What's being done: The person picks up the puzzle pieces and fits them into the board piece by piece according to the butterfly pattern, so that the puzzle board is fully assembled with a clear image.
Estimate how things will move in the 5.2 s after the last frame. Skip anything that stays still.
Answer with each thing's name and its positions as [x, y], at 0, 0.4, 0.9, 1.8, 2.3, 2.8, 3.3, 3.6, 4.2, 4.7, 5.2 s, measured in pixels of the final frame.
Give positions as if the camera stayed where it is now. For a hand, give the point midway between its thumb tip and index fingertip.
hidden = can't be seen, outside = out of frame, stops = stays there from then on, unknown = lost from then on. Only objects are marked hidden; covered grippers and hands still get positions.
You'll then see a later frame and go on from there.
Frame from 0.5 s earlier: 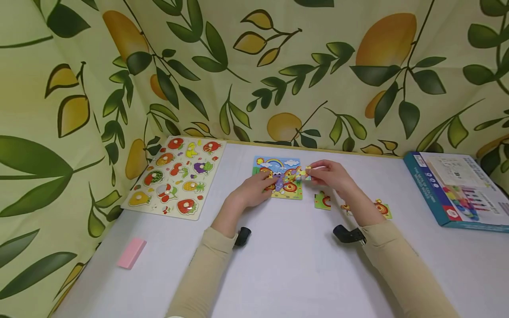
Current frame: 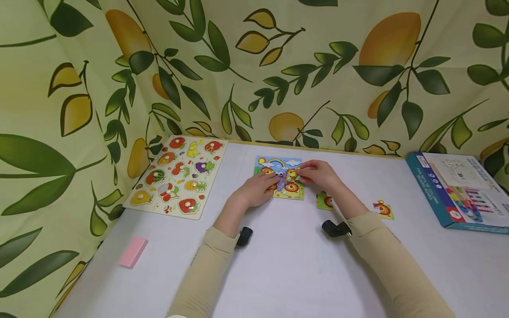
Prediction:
green corner puzzle piece: [324, 201] [324, 201] [324, 201] [324, 201] [324, 201] [324, 201] [324, 201] [324, 201] [321, 199] [267, 180] [264, 186]
right hand: [302, 170] [301, 172] [301, 173] [301, 174] [302, 173] [302, 176] [304, 177] [319, 183] [327, 196] [276, 178] [269, 182]

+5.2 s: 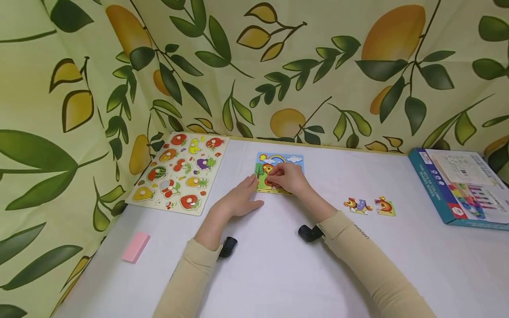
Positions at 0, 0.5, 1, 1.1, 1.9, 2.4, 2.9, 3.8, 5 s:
purple butterfly-body puzzle piece: [358, 206] [358, 206] [358, 206] [358, 206] [358, 206] [358, 206] [353, 200] [346, 191] [276, 182]
right hand: [271, 179] [271, 180] [270, 179] [270, 179] [271, 174] [271, 176] [307, 178] [347, 198] [284, 178]

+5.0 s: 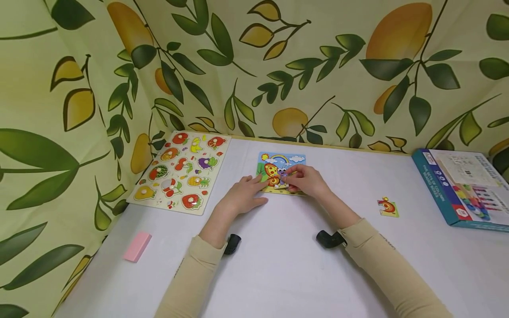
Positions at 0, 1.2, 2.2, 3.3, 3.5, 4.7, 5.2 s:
orange lower-wing corner puzzle piece: [388, 208] [388, 208] [388, 208] [388, 208] [388, 208] [388, 206] [374, 194]
right hand: [287, 177] [288, 180] [288, 182] [288, 182] [288, 183] [396, 209] [378, 194]

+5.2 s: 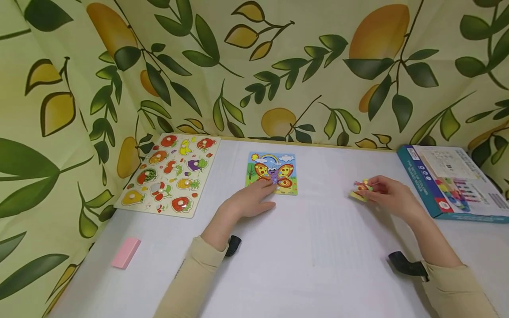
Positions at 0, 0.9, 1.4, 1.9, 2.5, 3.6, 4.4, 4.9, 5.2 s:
orange lower-wing corner puzzle piece: [361, 191] [286, 183] stops
right hand: [365, 190] [291, 177] stops

